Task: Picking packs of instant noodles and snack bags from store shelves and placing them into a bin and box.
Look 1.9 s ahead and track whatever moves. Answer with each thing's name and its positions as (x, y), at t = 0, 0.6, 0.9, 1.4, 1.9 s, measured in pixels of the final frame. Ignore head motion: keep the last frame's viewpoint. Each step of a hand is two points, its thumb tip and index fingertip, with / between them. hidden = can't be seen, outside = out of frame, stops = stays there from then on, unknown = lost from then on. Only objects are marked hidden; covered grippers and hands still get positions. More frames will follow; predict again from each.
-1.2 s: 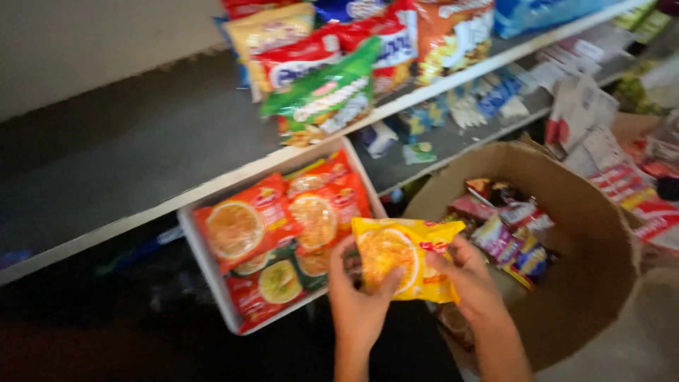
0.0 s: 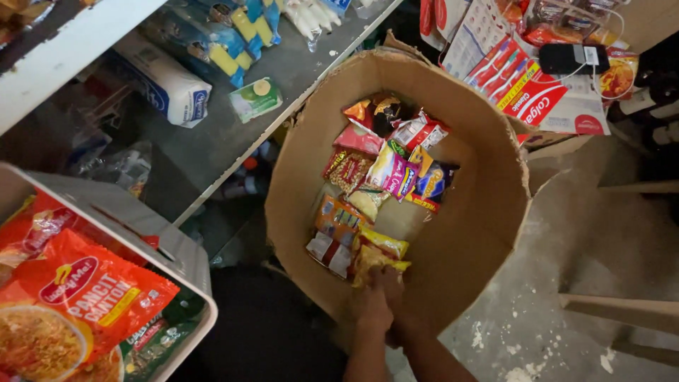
left hand: (386, 307)/(378, 275) (388, 285)/(387, 255) (354, 268)/(343, 233) outside outside
right hand: (387, 266)/(398, 261) (379, 249)/(375, 239) (380, 215)/(365, 207) (89, 343)/(84, 304) (23, 350)/(11, 306)

